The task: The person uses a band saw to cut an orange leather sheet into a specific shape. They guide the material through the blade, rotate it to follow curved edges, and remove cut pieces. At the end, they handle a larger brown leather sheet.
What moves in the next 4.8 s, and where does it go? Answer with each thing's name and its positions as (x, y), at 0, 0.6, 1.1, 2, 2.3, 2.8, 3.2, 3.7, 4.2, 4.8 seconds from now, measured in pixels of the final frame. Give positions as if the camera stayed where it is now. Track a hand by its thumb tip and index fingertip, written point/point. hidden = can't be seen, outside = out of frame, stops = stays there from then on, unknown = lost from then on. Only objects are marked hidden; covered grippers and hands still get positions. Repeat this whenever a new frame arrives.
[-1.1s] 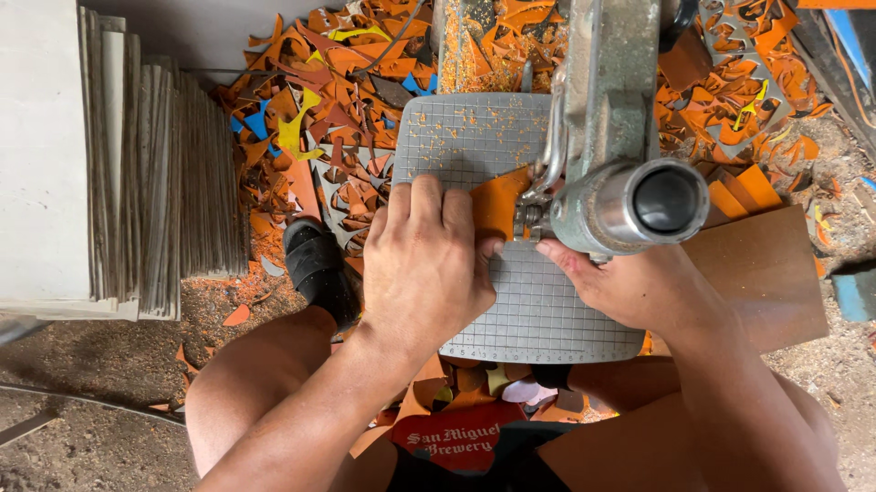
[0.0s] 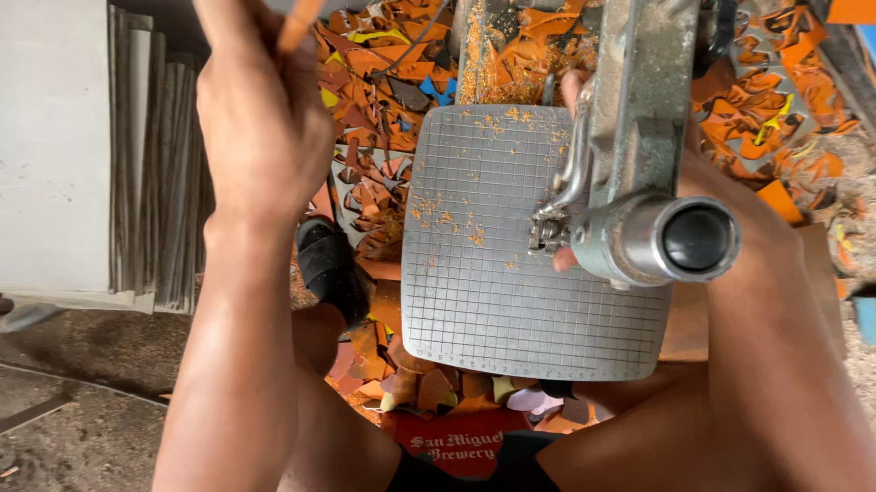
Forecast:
large brown leather sheet: (691, 312) (691, 312) (785, 302) outside outside (708, 422) (543, 398) (500, 392) (501, 403) (504, 402)
left hand: (303, 52)/(271, 28) (392, 430)/(373, 392) (595, 369)/(576, 358) (814, 321)/(805, 339) outside (566, 453)/(560, 383) (390, 460)/(393, 402) outside/(361, 431) (351, 470)/(343, 444) (350, 439)/(307, 425)
right hand: (576, 220)/(587, 144) (817, 218)/(861, 165) (724, 322)/(741, 363) outside outside outside outside (721, 452)/(711, 464) (719, 468)/(707, 455) (715, 461)/(707, 437)

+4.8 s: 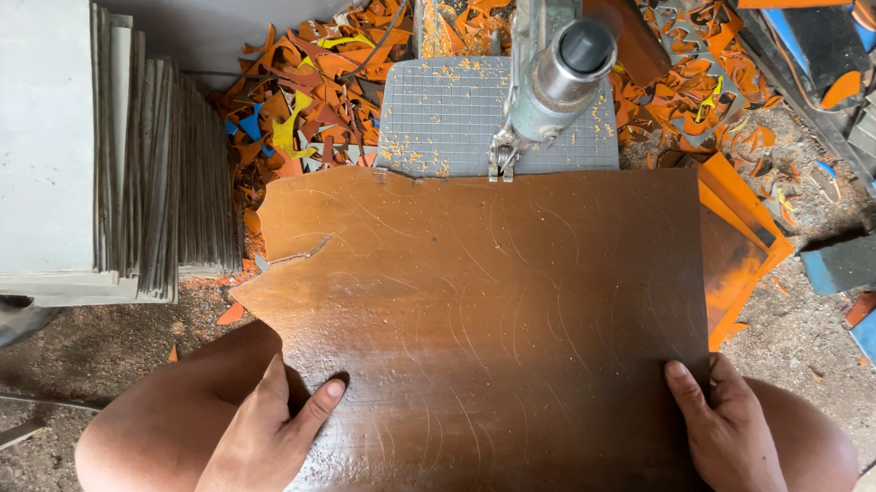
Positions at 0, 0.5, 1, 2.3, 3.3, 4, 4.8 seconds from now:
large brown leather sheet: (486, 342) (490, 330) (477, 316) (467, 283) (439, 240) (438, 215) (433, 205)
left hand: (341, 383)/(299, 379) (342, 378)/(293, 384) (324, 353)/(295, 346) (451, 383)/(456, 370) (392, 324)/(403, 304) (369, 281)/(377, 268) (381, 280)/(385, 255)
right hand: (679, 367)/(672, 354) (679, 360)/(672, 349) (662, 363)/(659, 346) (663, 355)/(653, 332) (617, 360)/(617, 333) (584, 350)/(594, 319) (595, 329)/(593, 306)

